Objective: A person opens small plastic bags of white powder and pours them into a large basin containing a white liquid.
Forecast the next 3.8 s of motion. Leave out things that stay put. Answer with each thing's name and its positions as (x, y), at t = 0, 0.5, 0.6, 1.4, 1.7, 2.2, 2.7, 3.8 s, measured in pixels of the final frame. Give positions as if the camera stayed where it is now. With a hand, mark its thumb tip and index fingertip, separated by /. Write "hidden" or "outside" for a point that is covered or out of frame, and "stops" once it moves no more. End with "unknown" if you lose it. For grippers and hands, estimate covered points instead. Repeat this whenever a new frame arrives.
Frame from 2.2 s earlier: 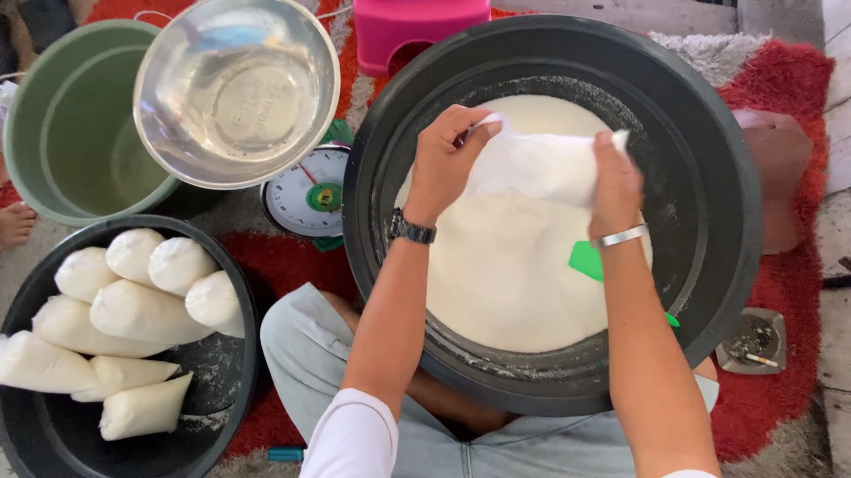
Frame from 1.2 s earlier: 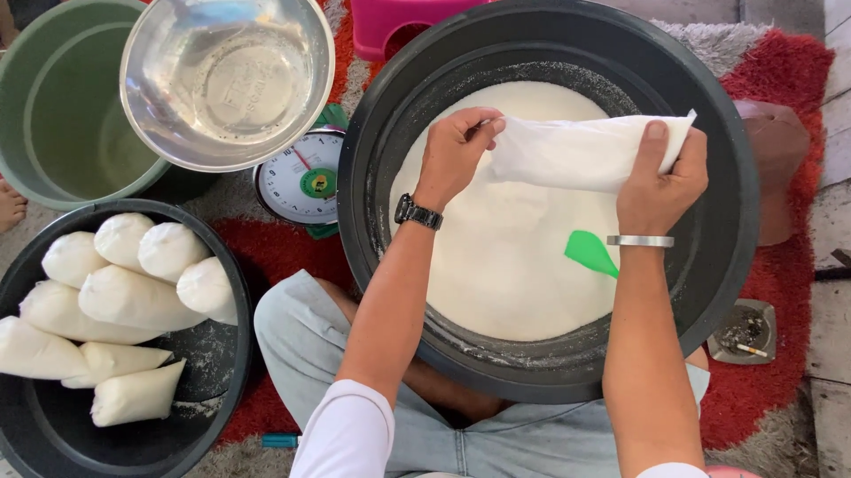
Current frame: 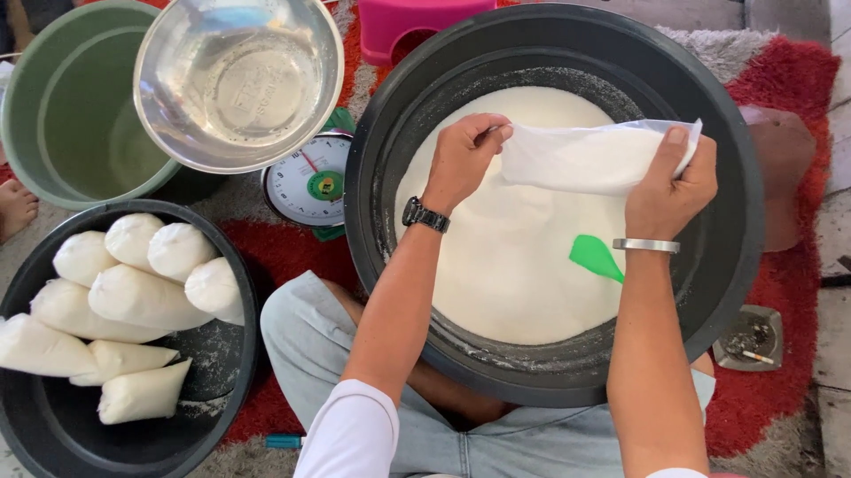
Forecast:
plastic bag of white powder: (592, 157) (595, 160) (596, 160) (590, 157) (591, 151) (598, 144) (597, 151) (565, 155)
left hand: (505, 135)/(508, 127) (506, 137)/(508, 131) (506, 137)/(509, 131) (501, 142)/(505, 137) (502, 138)/(505, 134) (507, 132)/(511, 127) (506, 138)/(509, 132) (523, 191)/(529, 132)
right hand: (680, 134)/(665, 151) (684, 137)/(673, 155) (684, 137)/(675, 157) (671, 135)/(667, 142) (671, 122)/(674, 114) (683, 101)/(690, 96) (677, 104)/(683, 109) (561, 93)/(625, 107)

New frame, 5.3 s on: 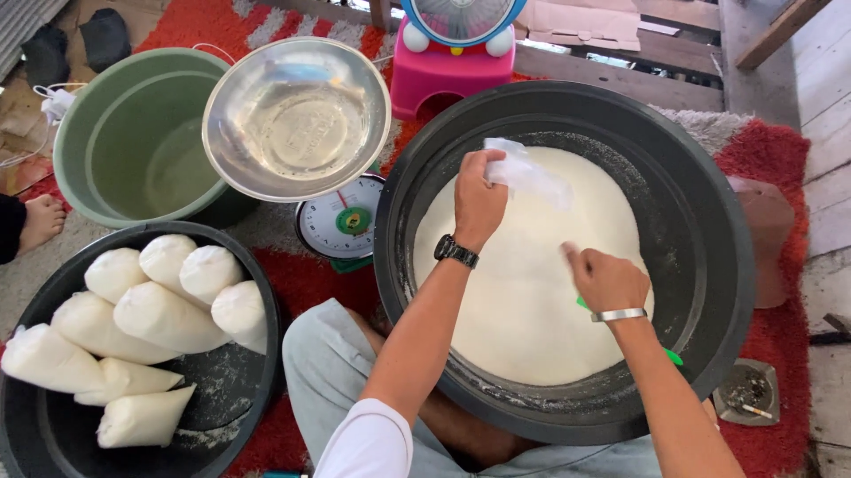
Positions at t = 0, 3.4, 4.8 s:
plastic bag of white powder: (51, 361) (7, 386) (529, 238)
left hand: (491, 188)/(504, 157) (63, 375)/outside (520, 225)/(527, 223)
right hand: (565, 254)/(586, 279) (596, 294)/(597, 266) (512, 255)/(535, 214)

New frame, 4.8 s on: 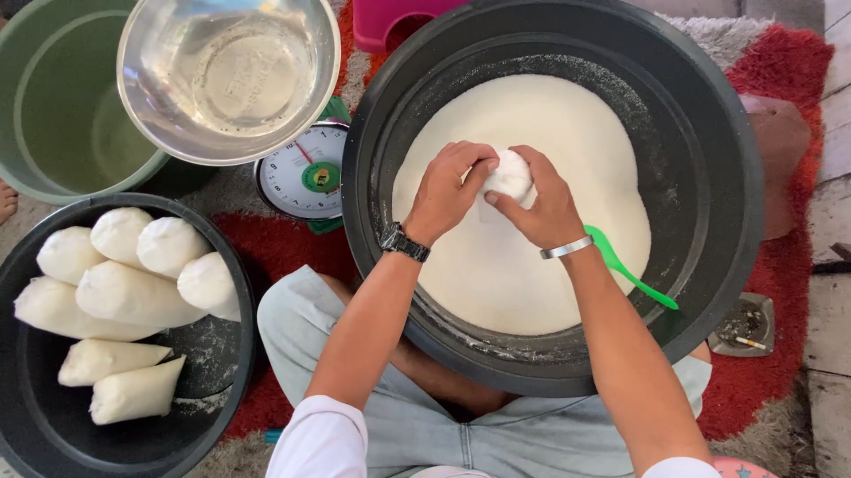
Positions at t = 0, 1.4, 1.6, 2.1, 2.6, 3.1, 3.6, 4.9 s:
plastic bag of white powder: (507, 178) (511, 212) (503, 211) (498, 221) (504, 222) (507, 223) (509, 218) (517, 208)
left hand: (493, 164)/(501, 161) (501, 188)/(512, 180) (497, 182)/(502, 176) (502, 188)/(510, 180) (506, 192)/(513, 185) (506, 194)/(513, 187) (507, 185)/(510, 181) (506, 195)/(509, 192)
right hand: (487, 200)/(513, 149) (517, 191)/(514, 183) (514, 188)/(524, 176) (509, 192)/(521, 183) (520, 195)/(521, 187) (521, 193)/(520, 189) (528, 187)/(523, 182) (536, 190)/(520, 173)

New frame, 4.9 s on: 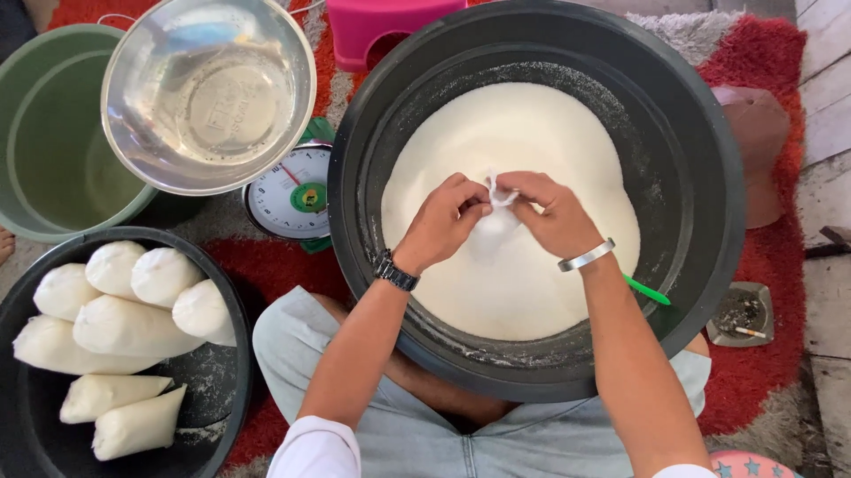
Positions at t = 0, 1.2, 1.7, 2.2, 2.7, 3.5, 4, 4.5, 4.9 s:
left hand: (485, 207)/(489, 204) (479, 202)/(480, 201) (479, 203)/(489, 203) (482, 205)/(485, 200) (485, 210)/(483, 199) (477, 195)/(487, 186) (481, 192)/(484, 184) (480, 191)/(481, 180) (491, 213)/(464, 144)
right hand: (514, 200)/(497, 185) (502, 196)/(507, 187) (501, 198)/(500, 195) (498, 194)/(494, 186) (512, 188)/(506, 185) (505, 184)/(507, 176) (513, 192)/(510, 184) (525, 179)/(530, 183) (529, 172)/(535, 187)

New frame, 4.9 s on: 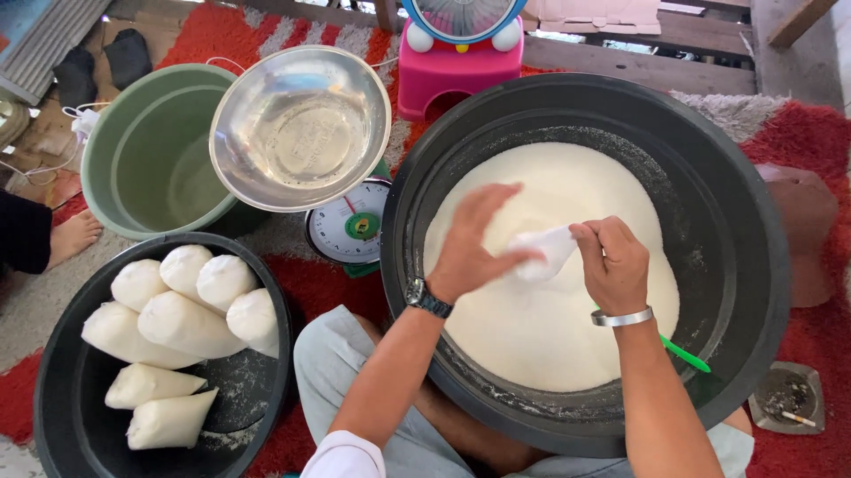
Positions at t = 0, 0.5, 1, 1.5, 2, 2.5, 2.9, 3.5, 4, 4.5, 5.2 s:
plastic bag of white powder: (540, 254) (531, 250) (578, 236) (578, 247) (590, 209) (601, 223) (594, 226) (598, 226) (612, 196) (613, 192) (613, 186)
left hand: (539, 256)/(520, 192) (521, 227)/(527, 219) (562, 258)/(589, 206) (598, 220)/(595, 224) (619, 167)/(631, 159) (534, 196)/(540, 190) (527, 194)/(532, 188) stops
right hand: (576, 222)/(580, 237) (563, 231)/(571, 226) (590, 221)/(590, 221) (637, 207)/(632, 212) (650, 198)/(584, 186) (645, 195)/(672, 201) (664, 197)/(671, 202) (680, 197)/(675, 214) (682, 138)/(698, 168) (697, 138)/(704, 171) (686, 126)/(712, 158)

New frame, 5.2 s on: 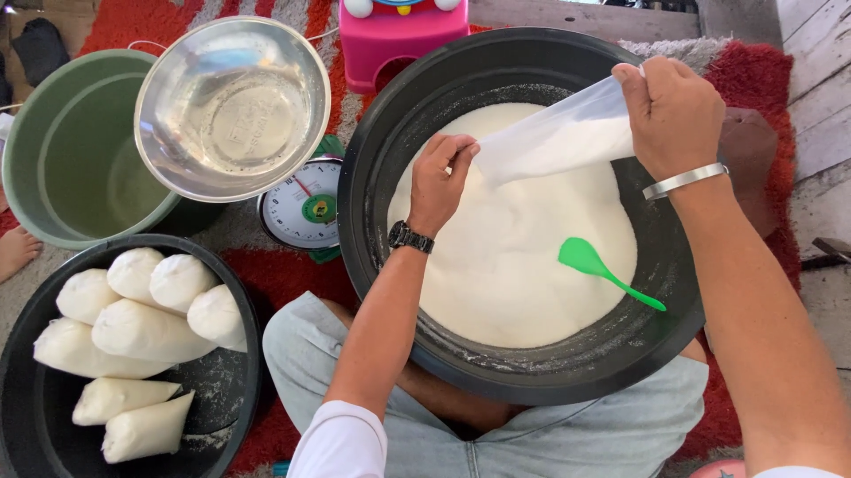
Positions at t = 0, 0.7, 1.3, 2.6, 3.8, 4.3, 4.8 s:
plastic bag of white powder: (558, 135) (560, 145) (553, 144) (507, 176) hidden hidden hidden
small plastic bag of white powder: (146, 429) (146, 429) (146, 429) (146, 429) (146, 429) (151, 428) (130, 438)
left hand: (475, 149)/(476, 146) (472, 158)/(474, 157) (493, 195)/(487, 161) (511, 197)/(514, 172) (258, 291)/(240, 265) (162, 417)/(101, 433) (148, 436)/(87, 451)
right hand: (622, 67)/(650, 98) (597, 70)/(646, 102) (537, 88)/(589, 91) (504, 204)/(522, 158) unknown

